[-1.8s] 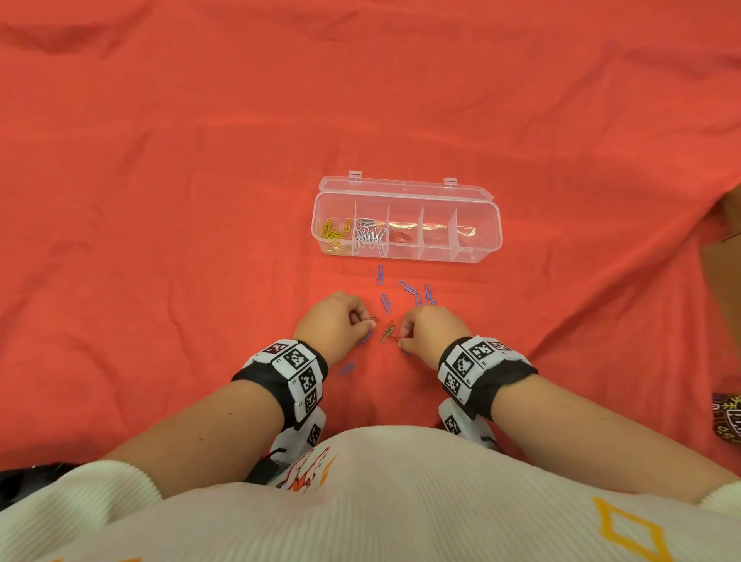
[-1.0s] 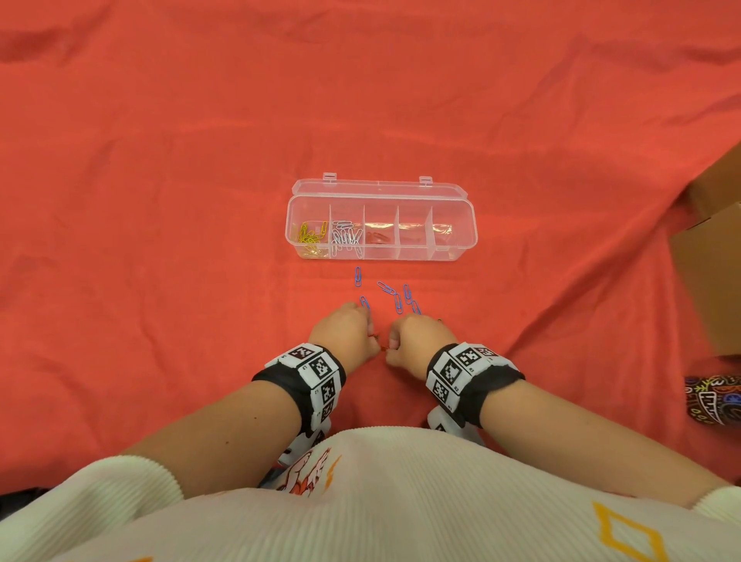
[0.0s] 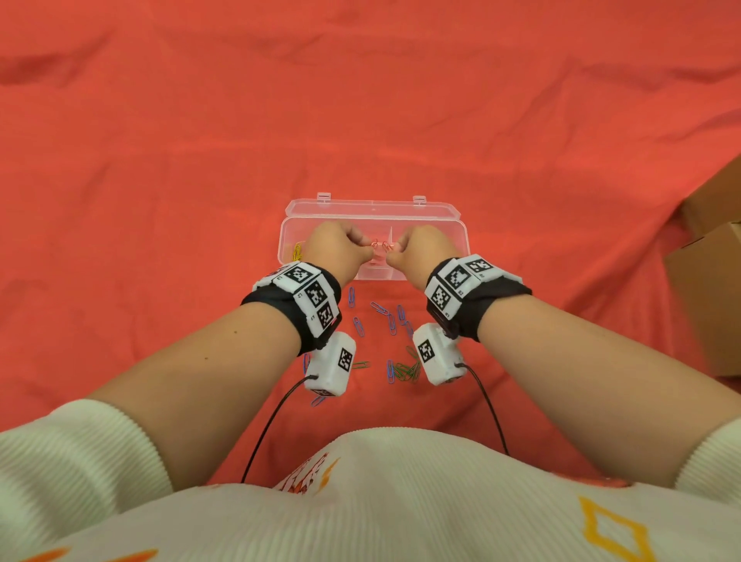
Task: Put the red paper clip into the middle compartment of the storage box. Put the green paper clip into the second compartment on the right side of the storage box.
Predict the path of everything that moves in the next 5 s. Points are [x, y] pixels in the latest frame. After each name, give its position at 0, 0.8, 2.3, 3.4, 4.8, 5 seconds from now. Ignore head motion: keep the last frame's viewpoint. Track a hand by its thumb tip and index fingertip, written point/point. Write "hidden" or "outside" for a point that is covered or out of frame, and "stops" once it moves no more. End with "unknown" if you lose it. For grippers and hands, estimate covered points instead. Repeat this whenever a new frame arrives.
green paper clip: hidden [335, 344] [350, 341] [396, 256] stops
green paper clip: hidden hidden [414, 298] [411, 253] stops
left hand: [372, 251]/[370, 248] [341, 309]/[343, 300] [339, 348]/[343, 345] [388, 273]/[389, 268] [387, 372]/[396, 355] [384, 368]/[387, 357]
right hand: [393, 254]/[399, 262] [403, 310]/[403, 313] [421, 308]/[423, 305] [431, 261]/[421, 255] [426, 369]/[413, 355] [425, 370]/[411, 351]

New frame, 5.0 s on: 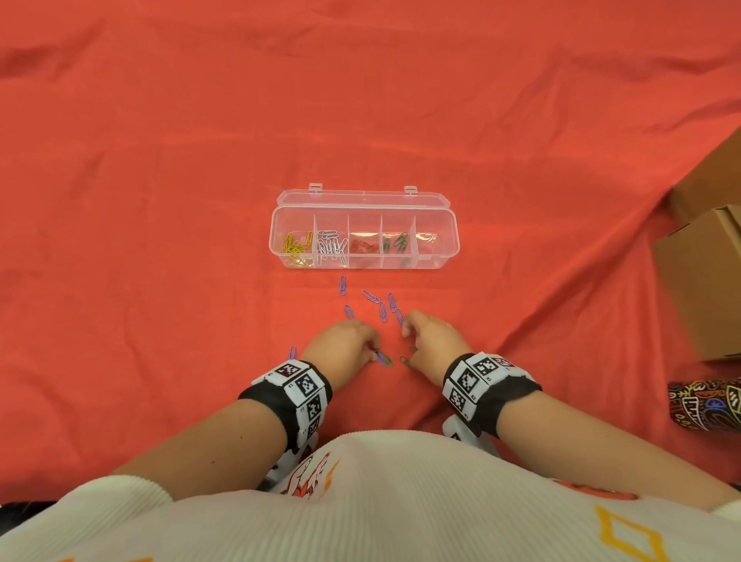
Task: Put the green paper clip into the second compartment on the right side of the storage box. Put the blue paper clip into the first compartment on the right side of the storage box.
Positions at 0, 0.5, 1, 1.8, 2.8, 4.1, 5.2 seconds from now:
green paper clip: hidden [427, 280] [402, 240] hidden hidden hidden hidden
green paper clip: [410, 363] [410, 363] [410, 363] [404, 368] [407, 238] hidden hidden
green paper clip: [384, 358] [386, 350] hidden hidden [396, 240] hidden hidden
left hand: [375, 354]/[378, 344] [380, 341]/[381, 339] [383, 350]/[386, 345] [387, 353]/[389, 348] [389, 229]/[394, 235] [314, 386]/[310, 353] [308, 357]/[321, 335]
right hand: [415, 355]/[402, 337] [427, 278]/[422, 253] [417, 236]/[409, 222] [404, 376]/[408, 367] [410, 242]/[408, 239] [338, 360]/[341, 344] [381, 298]/[386, 294]

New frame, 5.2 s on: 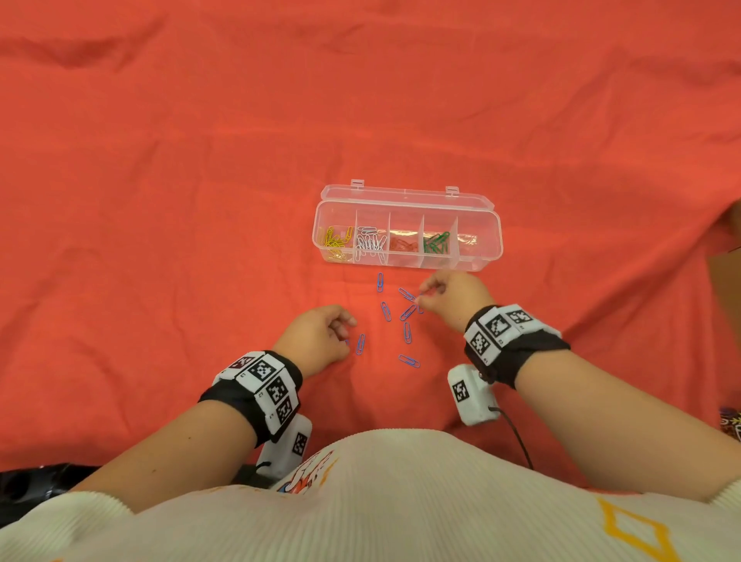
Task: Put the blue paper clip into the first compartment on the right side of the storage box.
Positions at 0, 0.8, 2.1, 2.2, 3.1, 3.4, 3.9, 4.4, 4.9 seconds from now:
blue paper clip: [360, 343] [362, 353] [479, 233] [485, 223] hidden hidden hidden hidden hidden
blue paper clip: [419, 306] [421, 321] [481, 251] [481, 251] hidden hidden hidden hidden hidden
blue paper clip: [391, 350] [391, 350] [391, 350] [391, 350] [391, 350] [375, 350] [395, 297] hidden hidden
blue paper clip: [408, 334] [408, 334] [408, 334] [408, 334] [408, 334] [409, 343] [410, 299] hidden hidden
blue paper clip: [386, 311] [386, 311] [386, 311] [386, 311] [386, 311] [386, 311] [382, 304] [379, 298] [375, 292]
left hand: [343, 350]/[356, 329] [353, 353]/[362, 346] [464, 242]/[469, 235] [472, 229]/[477, 225] [377, 352]/[376, 338] [363, 366]/[361, 354] [389, 313]/[393, 299] [385, 303]/[381, 298] [374, 294]/[378, 286]
right hand: [418, 297]/[423, 293] [422, 326]/[429, 321] [493, 222]/[493, 235] [500, 226]/[499, 234] [415, 354]/[417, 336] [404, 364]/[412, 343] [410, 302]/[422, 304] [398, 299]/[404, 294] [409, 298]/[404, 305]

